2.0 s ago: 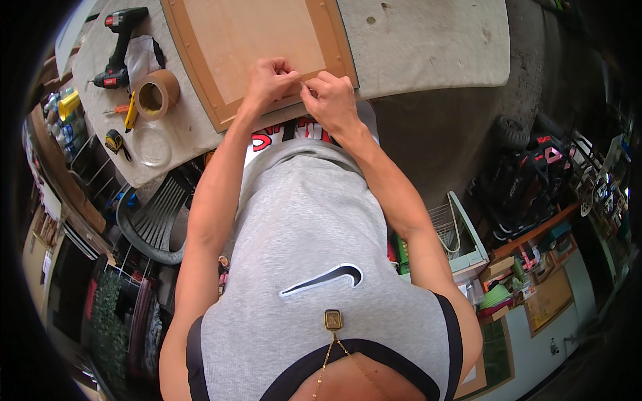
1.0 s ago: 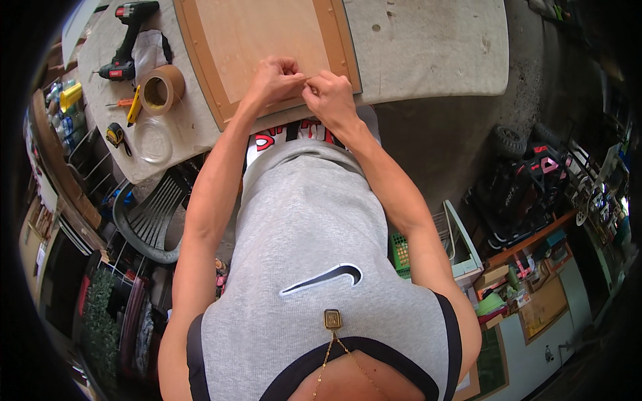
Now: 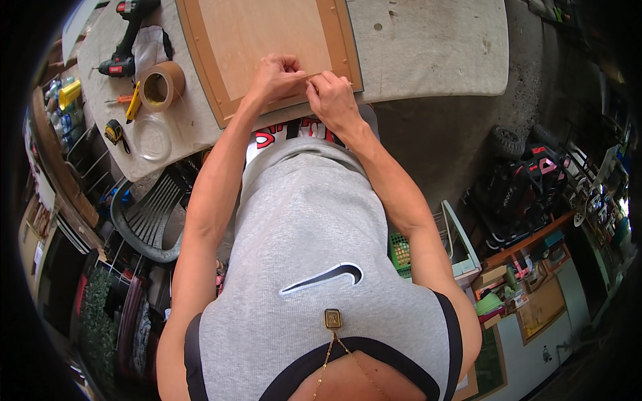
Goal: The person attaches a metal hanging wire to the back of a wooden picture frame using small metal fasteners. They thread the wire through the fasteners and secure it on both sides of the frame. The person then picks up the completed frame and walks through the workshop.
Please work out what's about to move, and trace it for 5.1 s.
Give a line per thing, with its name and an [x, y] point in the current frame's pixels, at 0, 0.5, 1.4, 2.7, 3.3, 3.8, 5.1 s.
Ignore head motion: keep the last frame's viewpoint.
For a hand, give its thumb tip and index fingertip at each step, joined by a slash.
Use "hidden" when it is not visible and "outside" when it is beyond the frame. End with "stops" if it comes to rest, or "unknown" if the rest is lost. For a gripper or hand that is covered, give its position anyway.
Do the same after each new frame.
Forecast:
thin hanging wire: [308, 77] [309, 76] [325, 66] [317, 84] [315, 83] [313, 84] [306, 82]
left hand: [302, 74]/[296, 76] [304, 76]/[298, 76] [324, 73]/[326, 69] [309, 74]/[315, 73] [307, 75]/[308, 75] [303, 78]/[305, 79] [299, 74]/[298, 75]
right hand: [309, 86]/[311, 84] [307, 86]/[312, 85] [323, 67]/[331, 70] [333, 77]/[329, 76] [320, 82]/[320, 83] [321, 82]/[321, 84] [313, 88]/[315, 88]

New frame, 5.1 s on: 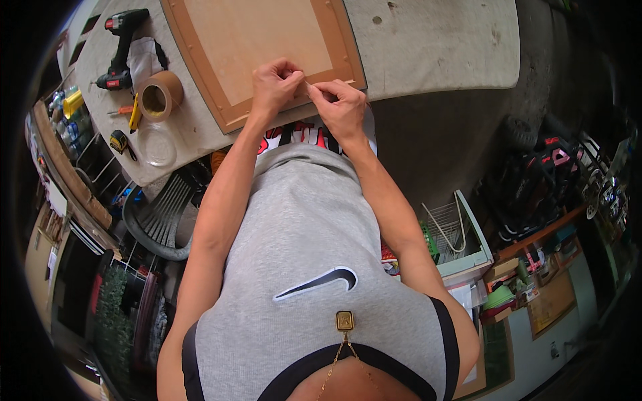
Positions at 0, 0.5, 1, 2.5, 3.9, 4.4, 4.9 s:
left hand: [298, 73]/[297, 74] [297, 71]/[293, 75] [297, 71]/[292, 74] [286, 56]/[286, 61] [301, 74]/[300, 75] [300, 73]/[298, 74] [298, 65]/[296, 68]
right hand: [312, 89]/[315, 88] [310, 90]/[313, 88] [309, 89]/[312, 87] [312, 68]/[313, 60] [319, 80]/[318, 79] stops

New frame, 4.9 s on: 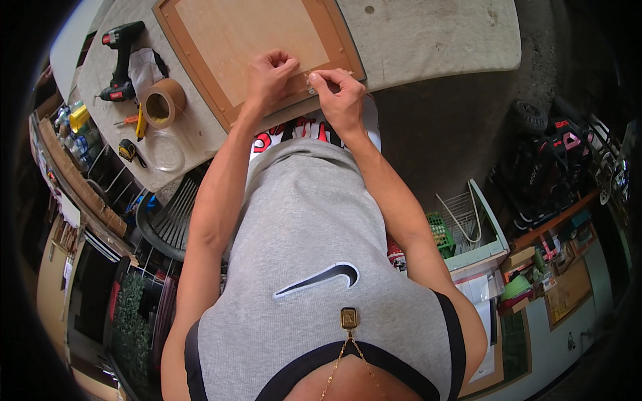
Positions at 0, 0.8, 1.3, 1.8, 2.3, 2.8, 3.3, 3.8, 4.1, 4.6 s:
right hand: [313, 76]/[315, 75] [320, 74]/[318, 74] [319, 74]/[317, 74] [319, 74]/[316, 74] [318, 74]/[316, 74] [314, 76]/[315, 76] [306, 79]/[309, 77] stops

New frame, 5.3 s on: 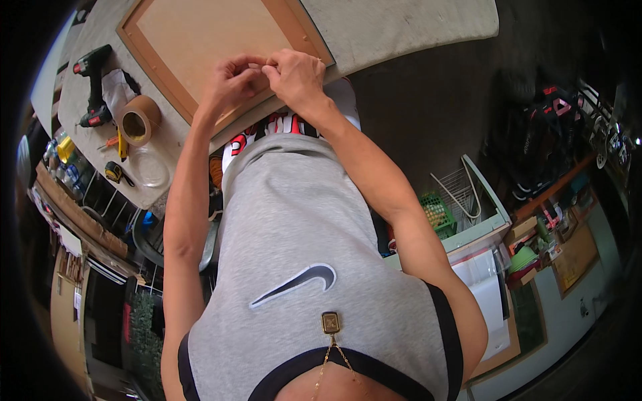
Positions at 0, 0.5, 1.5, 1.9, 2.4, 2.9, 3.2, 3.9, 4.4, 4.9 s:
thin hanging wire: [262, 69] [271, 61] [272, 61] [276, 62] [275, 63] [271, 65] [266, 64] [263, 62] stops
left hand: [258, 69]/[263, 64] [246, 48]/[247, 48] [263, 55]/[268, 57] [268, 57]/[270, 58] [266, 56]/[267, 58] [259, 55]/[260, 57] stops
right hand: [264, 68]/[270, 66] [272, 50]/[276, 50] [276, 37]/[271, 38] [283, 52]/[279, 53] [279, 58]/[278, 57] [276, 63]/[278, 64] [269, 69]/[272, 68] [264, 67]/[269, 67] [262, 66]/[266, 64] [263, 66]/[264, 63]

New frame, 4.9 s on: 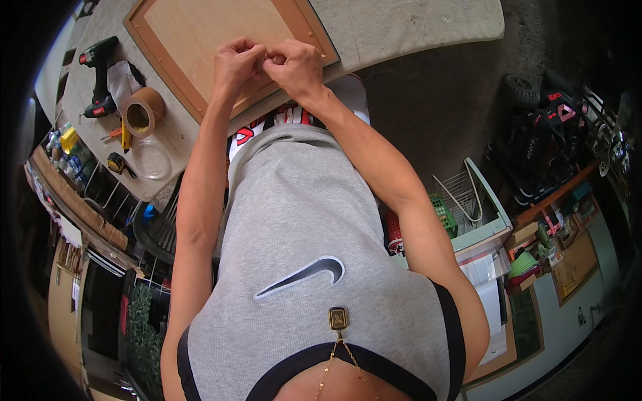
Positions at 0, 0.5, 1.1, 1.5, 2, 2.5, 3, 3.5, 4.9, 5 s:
thin hanging wire: [267, 55] [266, 54] [267, 53] [261, 52] [263, 46] [278, 47] hidden hidden [275, 52] [275, 51]
yellow utility knife: [125, 135] [125, 135] [125, 135] [125, 135] [125, 135] [125, 135] [125, 141] [101, 135] [276, 78] [277, 78]
left hand: [263, 47]/[261, 52] [262, 47]/[261, 53] [263, 51]/[262, 55] [228, 31]/[229, 38] [236, 33]/[245, 36] [270, 44]/[269, 39] [292, 27]/[287, 11] [280, 45]/[284, 41] [268, 53]/[262, 56] [268, 52]/[262, 55]
right hand: [268, 61]/[269, 58] [265, 58]/[269, 55] [269, 58]/[270, 54] [271, 59]/[266, 43] [263, 44]/[265, 38] [273, 45]/[271, 40] [135, 120]/[127, 123] [110, 129]/[105, 117] [282, 92]/[281, 64] [282, 93]/[282, 64]

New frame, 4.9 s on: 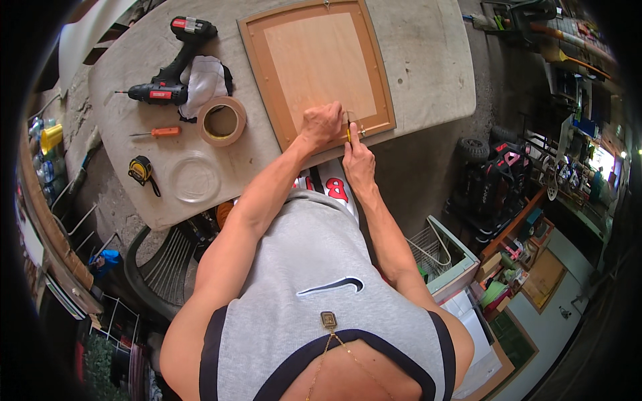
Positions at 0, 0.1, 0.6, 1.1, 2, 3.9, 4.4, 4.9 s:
yellow utility knife: [350, 132] [349, 132] [350, 136] [222, 88] [186, 110] stops
left hand: [342, 112]/[336, 112] [342, 111]/[336, 112] [340, 110]/[336, 111] [298, 149]/[295, 151] [254, 256]/[255, 250] [251, 199]/[251, 198] [251, 192]/[253, 201] [360, 98]/[361, 87]
right hand: [347, 144]/[354, 122] [347, 145]/[354, 123] [349, 147]/[357, 125] [244, 89]/[212, 85] [230, 251]/[228, 247] [319, 113]/[332, 87] [335, 117]/[334, 92] [353, 105]/[368, 82]

